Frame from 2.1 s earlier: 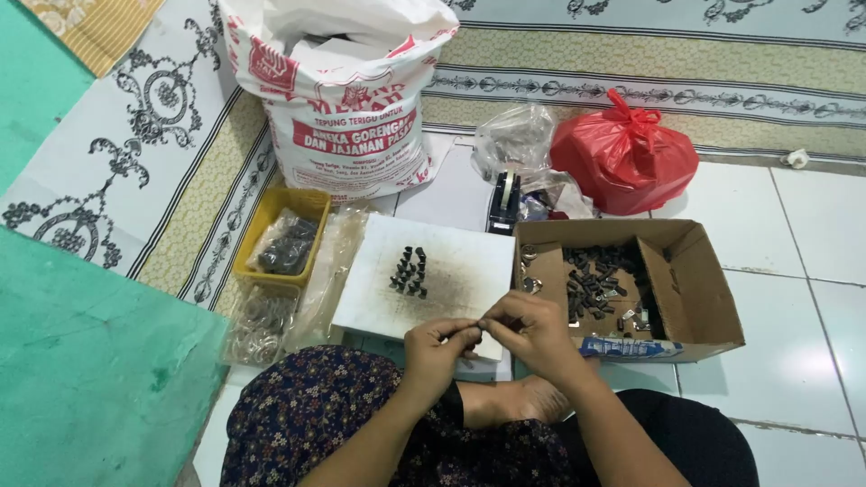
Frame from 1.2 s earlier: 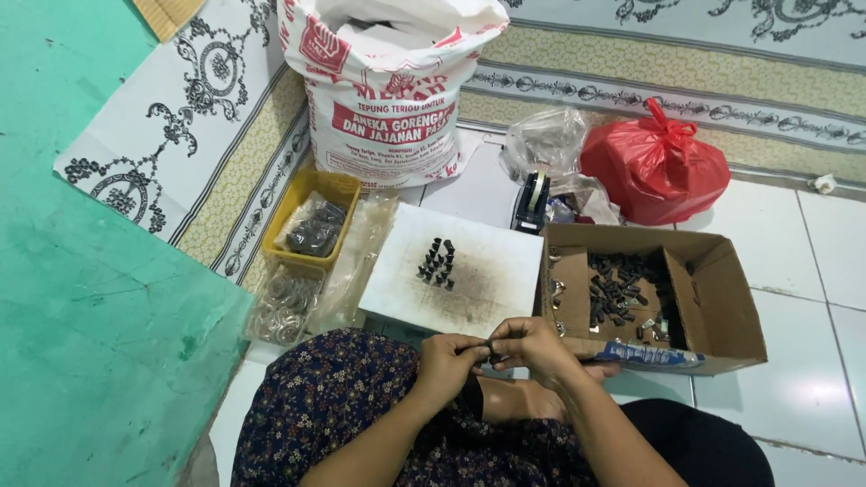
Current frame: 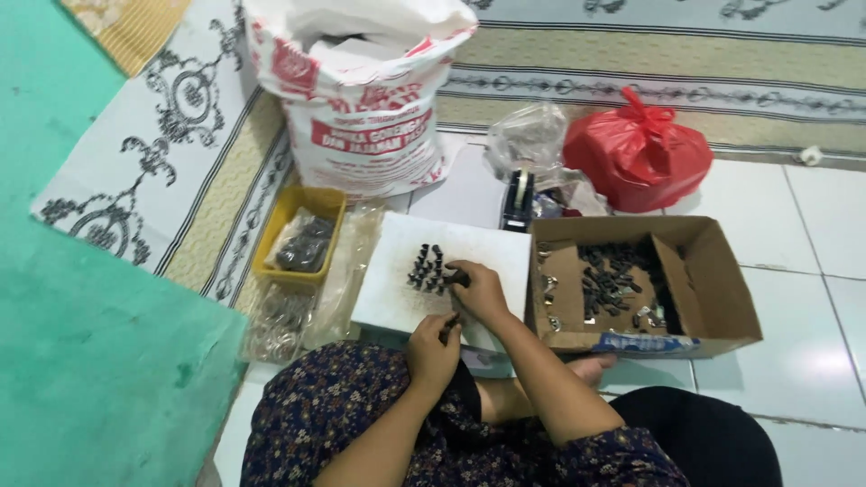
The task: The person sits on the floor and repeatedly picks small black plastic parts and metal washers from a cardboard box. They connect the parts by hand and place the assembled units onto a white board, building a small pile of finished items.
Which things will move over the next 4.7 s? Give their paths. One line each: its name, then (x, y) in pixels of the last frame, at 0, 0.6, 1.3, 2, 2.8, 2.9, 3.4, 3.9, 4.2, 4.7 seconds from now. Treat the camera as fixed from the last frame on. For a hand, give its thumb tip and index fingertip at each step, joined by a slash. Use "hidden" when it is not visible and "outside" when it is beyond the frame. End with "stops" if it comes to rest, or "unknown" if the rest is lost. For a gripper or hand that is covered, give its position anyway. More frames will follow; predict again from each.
small black plastic part: hidden hidden hidden (611, 300) (595, 303) (597, 304) (582, 305) (548, 299) (546, 302) (537, 326)
left hand: (455, 324)/(454, 315) (580, 319)/(589, 316) (598, 329)/(589, 324) (610, 310)/(606, 295) (597, 307)/(597, 298) (597, 307)/(596, 298) (583, 309)/(576, 299) (549, 302)/(547, 296) (549, 304)/(545, 297) (537, 328)/(529, 319)
right hand: (455, 284)/(449, 266) (629, 326)/(637, 314) (624, 320)/(619, 315) (619, 311)/(616, 287) (632, 304)/(630, 311) (635, 304)/(633, 312) (627, 289)/(629, 289) (566, 305)/(565, 295) (559, 306)/(562, 298) (541, 330)/(549, 328)

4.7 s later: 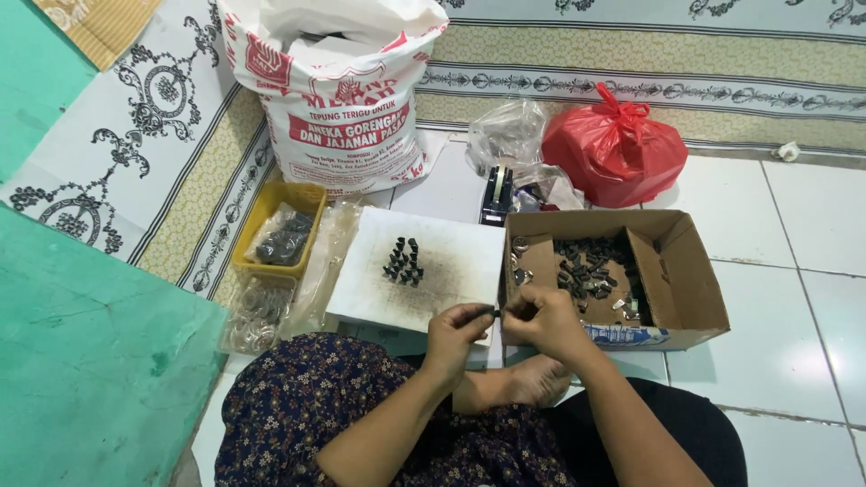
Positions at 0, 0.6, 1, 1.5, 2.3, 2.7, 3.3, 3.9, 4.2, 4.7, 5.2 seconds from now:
small black plastic part: (495, 313) (494, 330) (481, 323) (410, 277) (416, 266) (422, 267) hidden hidden hidden hidden hidden
small black plastic part: hidden hidden hidden hidden hidden hidden hidden hidden (581, 283) (582, 281) (544, 284)
left hand: (495, 314)/(489, 306) (492, 334)/(491, 322) (479, 323)/(476, 315) (410, 285)/(406, 281) (413, 280)/(412, 267) (507, 289)/(512, 276) (563, 297)/(568, 286) (569, 295)/(565, 285) (587, 290)/(583, 272) (591, 290)/(583, 273) (553, 292)/(545, 285)
right hand: (499, 316)/(507, 313) (501, 334)/(497, 328) (484, 325)/(482, 319) (437, 270)/(439, 262) (447, 266)/(441, 253) (602, 285)/(606, 279) (602, 301)/(609, 287) (593, 293)/(596, 281) (594, 279)/(603, 260) (602, 280)/(610, 265) (548, 281)/(551, 279)

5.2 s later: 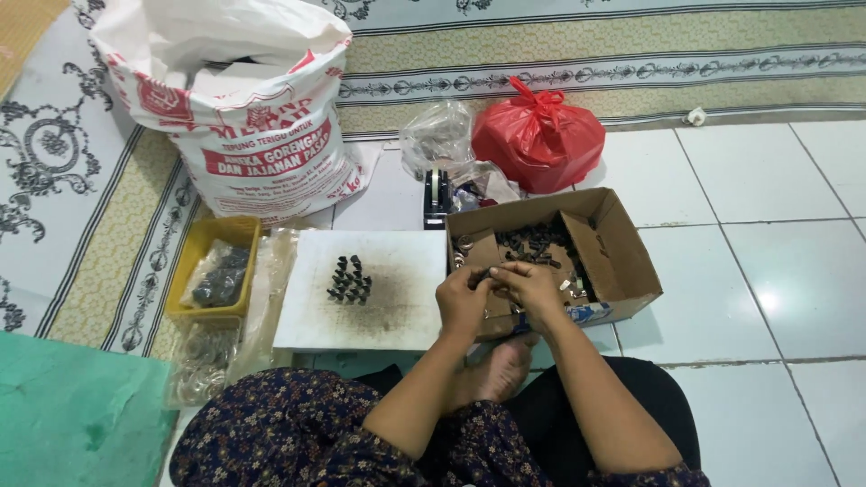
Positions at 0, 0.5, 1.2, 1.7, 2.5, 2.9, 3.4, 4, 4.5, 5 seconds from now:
small black plastic part: (484, 275) (460, 307) (439, 307) (438, 311) (443, 324) (447, 331) (423, 319) (345, 278) (363, 267) (363, 270)
left hand: (494, 281)/(485, 276) (456, 310)/(453, 305) (438, 310)/(437, 305) (436, 314)/(434, 308) (438, 326)/(438, 322) (443, 332)/(442, 329) (419, 317)/(418, 313) (338, 286)/(342, 280) (357, 283)/(364, 269) (413, 269)/(420, 256)
right hand: (487, 271)/(491, 268) (460, 302)/(462, 301) (455, 294)/(453, 286) (447, 310)/(449, 295) (448, 333)/(443, 323) (449, 331)/(448, 323) (423, 320)/(424, 309) (376, 268)/(374, 261) (377, 270)/(370, 260) (449, 239)/(446, 228)

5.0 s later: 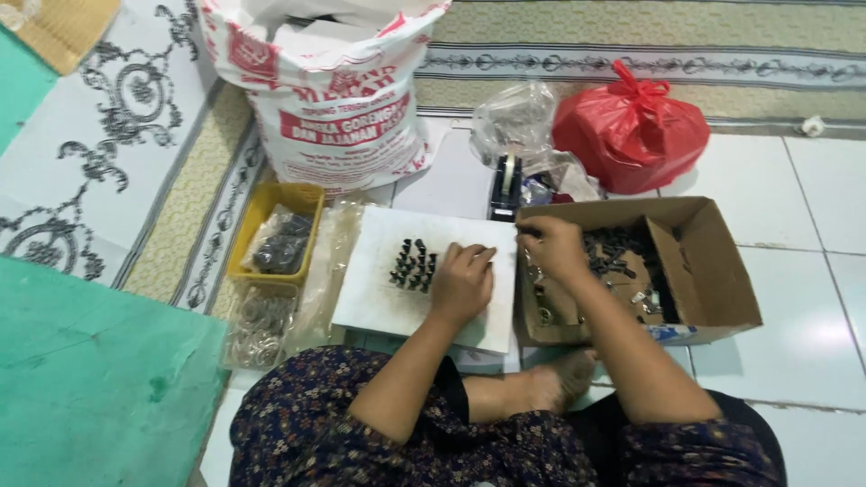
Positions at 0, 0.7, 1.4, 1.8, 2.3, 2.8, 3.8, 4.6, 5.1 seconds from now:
small black plastic part: hidden hidden hidden hidden hidden hidden (544, 315) (524, 326) (520, 322)
left hand: (486, 265)/(495, 252) (589, 287)/(588, 280) (612, 274)/(601, 258) (584, 291)/(586, 277) (579, 290)/(578, 280) (578, 292)/(576, 285) (541, 319)/(538, 309) (522, 334)/(517, 323) (513, 323)/(512, 316)
right hand: (523, 235)/(520, 222) (621, 287)/(610, 272) (615, 276)/(616, 267) (619, 288)/(617, 276) (616, 273)/(620, 270) (599, 286)/(605, 286) (549, 307)/(551, 302) (526, 317)/(522, 318) (524, 310)/(522, 303)

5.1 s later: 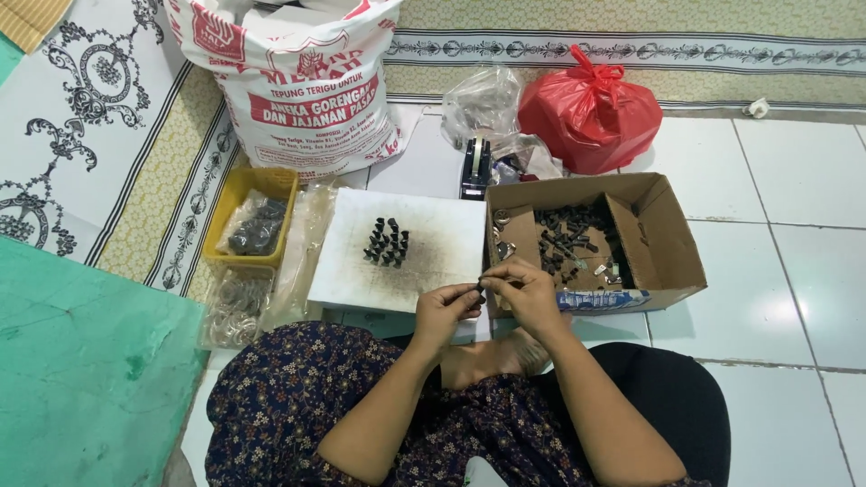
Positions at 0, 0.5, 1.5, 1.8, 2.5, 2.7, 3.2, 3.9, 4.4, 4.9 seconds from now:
small black plastic part: (480, 288) (475, 296) (474, 301) (473, 306) (429, 247) (401, 229) (406, 223) (406, 227) (406, 227) hidden
left hand: (477, 292)/(477, 287) (472, 298)/(471, 294) (466, 302)/(466, 298) (465, 305)/(465, 301) (423, 251)/(425, 247) (397, 226)/(398, 218) (392, 239)/(405, 221) (427, 236)/(434, 220) (539, 263)/(543, 259) (554, 240)/(557, 222)
right hand: (485, 278)/(484, 272) (477, 291)/(477, 289) (475, 299)/(477, 299) (472, 303)/(474, 303) (428, 256)/(432, 245) (415, 229)/(418, 219) (416, 227)/(413, 219) (462, 217)/(455, 203) (576, 254)/(580, 244) (561, 240)/(559, 224)

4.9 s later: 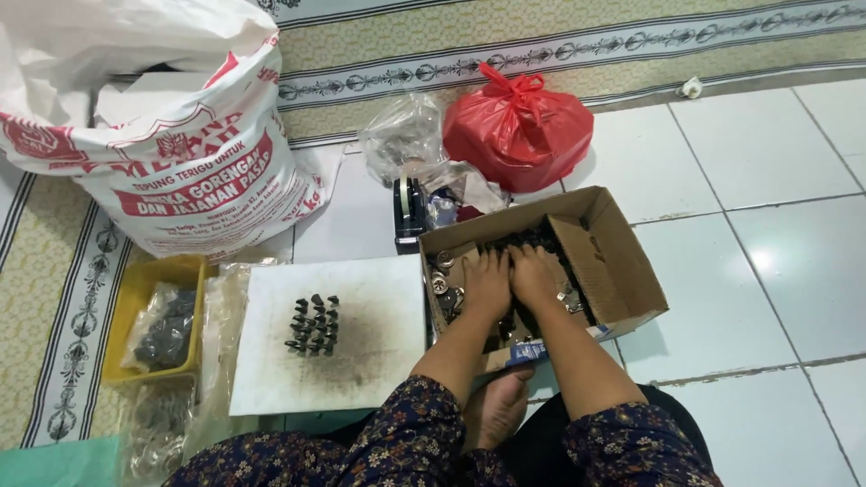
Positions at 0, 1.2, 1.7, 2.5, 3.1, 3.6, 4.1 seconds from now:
small black plastic part: hidden (470, 333) (449, 353) (438, 368) (411, 385) (403, 417) (407, 415)
left hand: (504, 274)/(505, 252) (473, 336)/(477, 330) (450, 361)/(443, 361) (441, 379)/(433, 365) (413, 384)/(415, 371) (403, 411)/(406, 400) (408, 416)/(408, 405)
right hand: (515, 268)/(510, 250) (474, 334)/(480, 304) (450, 355)/(455, 349) (434, 372)/(436, 376) (412, 384)/(411, 378) (405, 425)/(404, 418) (408, 417)/(409, 407)

